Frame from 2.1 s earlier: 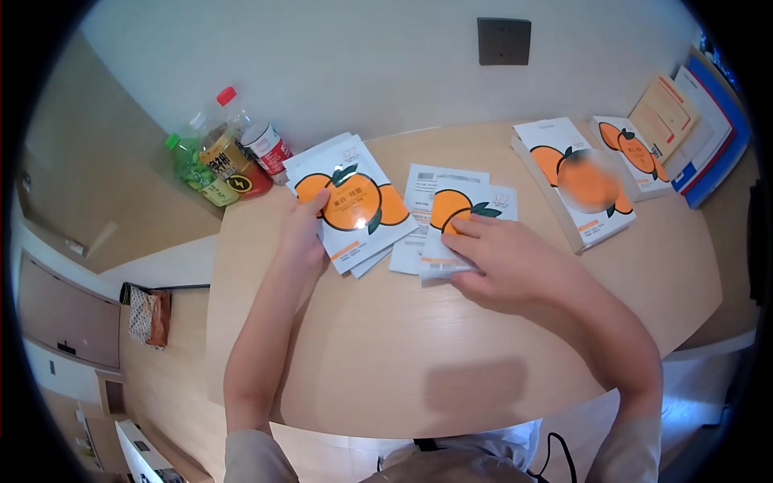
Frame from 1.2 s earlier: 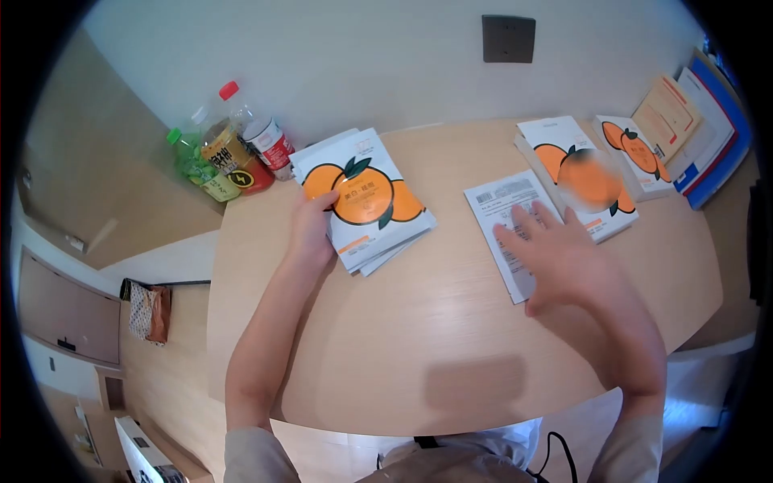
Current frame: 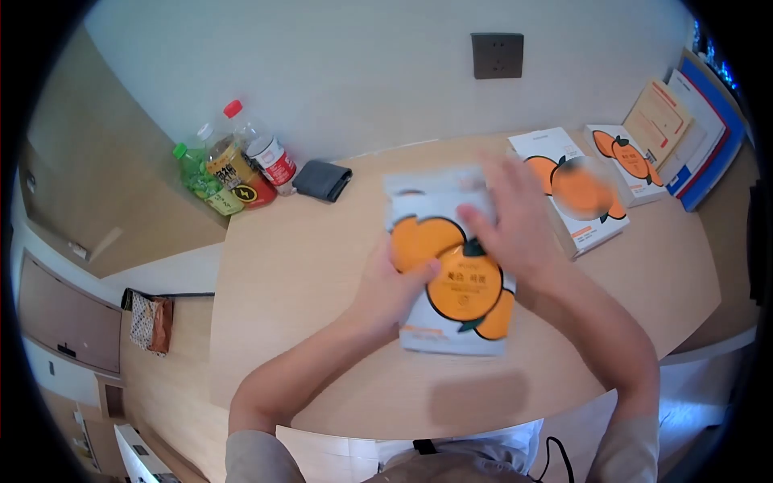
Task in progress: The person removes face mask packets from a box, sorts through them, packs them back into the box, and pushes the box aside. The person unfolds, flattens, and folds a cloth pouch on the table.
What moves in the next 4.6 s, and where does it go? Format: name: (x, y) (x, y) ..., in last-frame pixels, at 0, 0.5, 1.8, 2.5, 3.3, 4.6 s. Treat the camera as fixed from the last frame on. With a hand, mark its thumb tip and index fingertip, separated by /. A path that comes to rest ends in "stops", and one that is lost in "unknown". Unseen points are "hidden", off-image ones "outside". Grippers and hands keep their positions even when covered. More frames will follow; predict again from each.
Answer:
stack of orange-print face mask packets: (449, 263) (433, 245) (428, 195) (448, 182) (491, 156) (580, 79)
white face mask box with orange print: (572, 188) (572, 188) (572, 188) (572, 188) (465, 279) (458, 255)
left hand: (444, 263)/(433, 231) (406, 252)/(388, 208) (413, 241)/(405, 216) (414, 247)/(409, 222) (418, 245)/(409, 229) (408, 256)/(428, 230)
right hand: (462, 213)/(476, 164) (441, 250)/(441, 204) (449, 258)/(444, 232) (471, 224)/(469, 197) (483, 209)/(482, 197) (566, 204)/(557, 168)

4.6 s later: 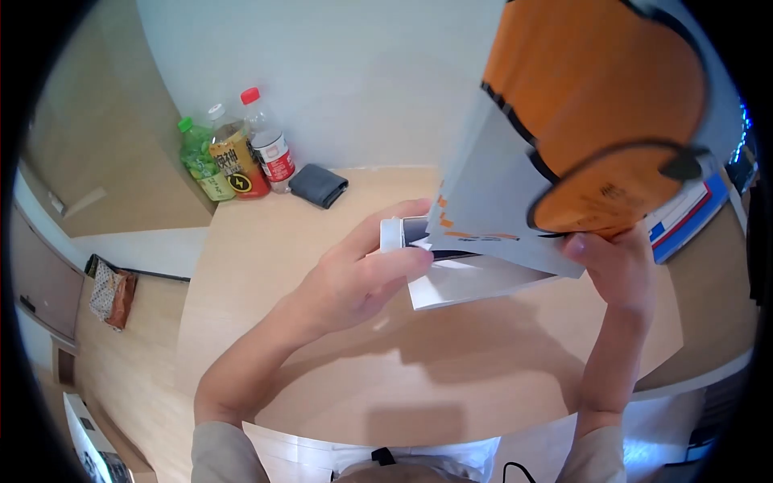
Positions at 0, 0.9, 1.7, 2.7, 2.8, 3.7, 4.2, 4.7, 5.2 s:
stack of orange-print face mask packets: (586, 145) (574, 160) (601, 251) (467, 227) (472, 240) (434, 158) (407, 120) (403, 108) (403, 111)
white face mask box with orange print: (453, 275) (475, 283) (454, 267) (431, 297) (419, 296) (463, 285) (432, 253) (428, 244) (425, 245)
left hand: (410, 269)/(441, 248) (395, 278)/(424, 222) (398, 286)/(424, 206) (404, 281)/(411, 213) (401, 280)/(415, 222) (389, 192)/(389, 166) (357, 150)/(364, 128) (343, 135)/(350, 119) (345, 135)/(352, 113)
right hand: (555, 243)/(551, 213) (569, 233)/(567, 197) (523, 238)/(516, 207) (499, 241)/(486, 217) (495, 244)/(483, 222) (490, 241)/(490, 213) (475, 182)/(470, 166) (483, 201)/(466, 167) (484, 201)/(476, 193)

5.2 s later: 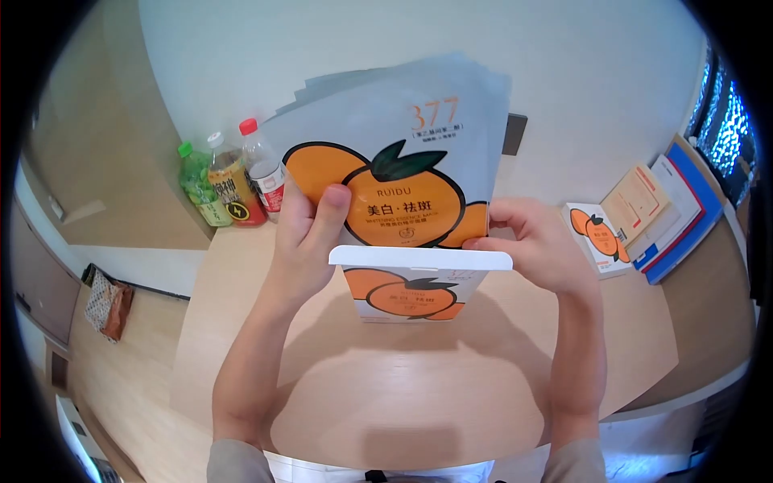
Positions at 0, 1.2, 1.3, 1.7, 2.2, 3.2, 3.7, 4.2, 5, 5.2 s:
stack of orange-print face mask packets: (393, 159) (417, 247) (421, 248) (424, 246) hidden hidden hidden hidden hidden hidden
white face mask box with orange print: (413, 286) (413, 279) (415, 279) (417, 279) (412, 277) stops
left hand: (336, 187)/(343, 161) (376, 263)/(382, 254) (384, 281)/(389, 260) (381, 301)/(384, 263) (359, 257)/(364, 238) (311, 256)/(375, 217) (359, 224)/(390, 215) (348, 214)/(367, 224) (364, 213)/(369, 221) (364, 207)/(369, 220)
right hand: (470, 245)/(462, 236) (477, 252)/(466, 251) (477, 253)/(468, 253) (467, 248)/(451, 206) (465, 256)/(441, 244) (441, 236)/(422, 219) (505, 183)/(448, 190) (446, 223)/(443, 232) (456, 209)/(435, 228) (455, 213)/(435, 228)

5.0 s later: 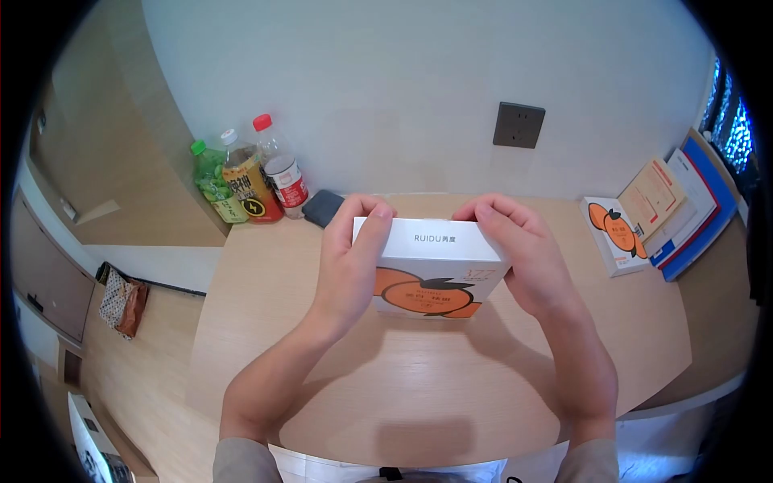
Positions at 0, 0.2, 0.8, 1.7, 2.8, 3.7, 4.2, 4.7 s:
white face mask box with orange print: (428, 270) (428, 271) (430, 270) (435, 248) (439, 225) stops
left hand: (384, 208)/(389, 217) (384, 203)/(389, 215) (371, 211)/(382, 214) (418, 294)/(412, 254) (227, 361)/(206, 335) (212, 351)/(207, 339) stops
right hand: (477, 205)/(457, 223) (476, 209)/(456, 223) (472, 212)/(456, 213) (454, 300)/(479, 252) (609, 353)/(624, 327) (615, 365)/(625, 347) (615, 367)/(625, 349) (615, 360)/(627, 340)

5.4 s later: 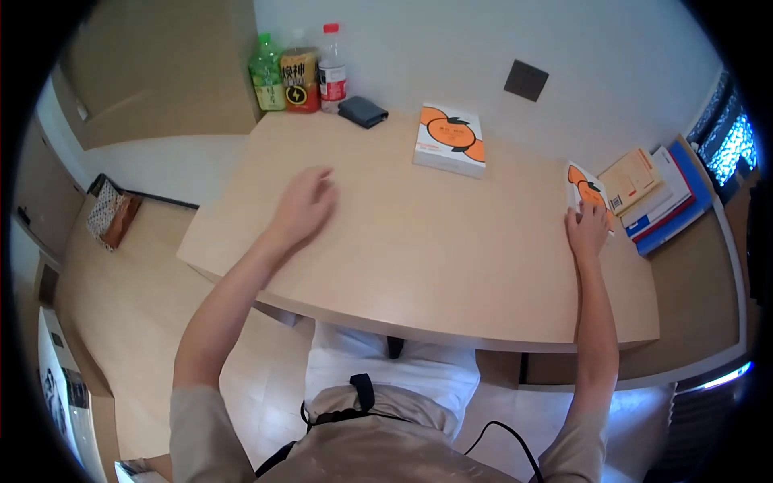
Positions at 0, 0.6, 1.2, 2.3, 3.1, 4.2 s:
white face mask box with orange print: (451, 139) (456, 148) (528, 192) (606, 182) stops
gray and purple cloth with black trim: (362, 112) (362, 112) (362, 112) (362, 112) (368, 112) (433, 223)
left hand: (331, 190)/(327, 171) (430, 168)/(432, 144) (493, 208)/(499, 193) (489, 225)/(492, 217) (374, 123)/(367, 107) (432, 202)/(425, 183)
right hand: (573, 213)/(584, 205) (609, 197)/(615, 192) (557, 191)/(549, 190) (614, 203)/(630, 206) (599, 213)/(614, 195) (459, 245)/(472, 198)

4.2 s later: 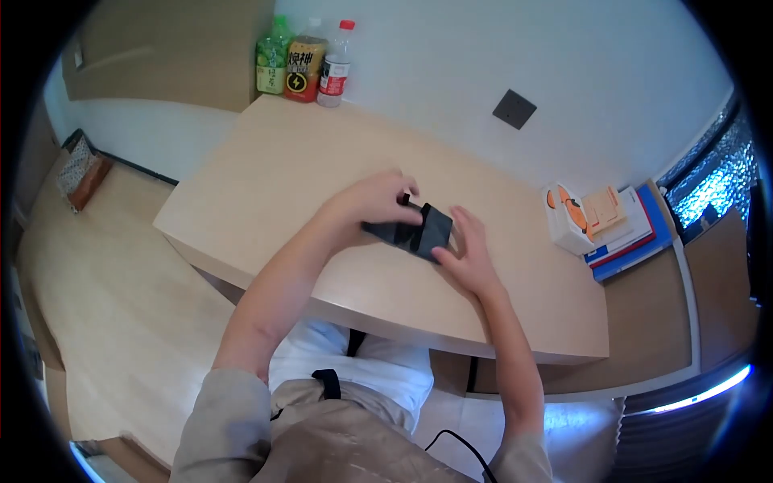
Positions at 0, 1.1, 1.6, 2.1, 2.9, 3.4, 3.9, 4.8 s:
gray and purple cloth with black trim: (413, 228) (412, 227) (419, 238) (415, 232) (429, 210) (426, 213) (425, 215) (435, 209)
left hand: (416, 209)/(412, 190) (354, 185)/(358, 175) (374, 196)/(375, 191) (380, 194)/(379, 190) (375, 229)/(374, 210) (386, 222)/(372, 221) (372, 219)/(370, 212) (384, 214)/(384, 204)
right hand: (436, 251)/(453, 211) (475, 250)/(475, 241) (493, 228)/(495, 221) (470, 251)/(475, 251) (482, 251)/(482, 250) (484, 243)/(481, 240) (474, 270)/(475, 261) (486, 243)/(484, 235)

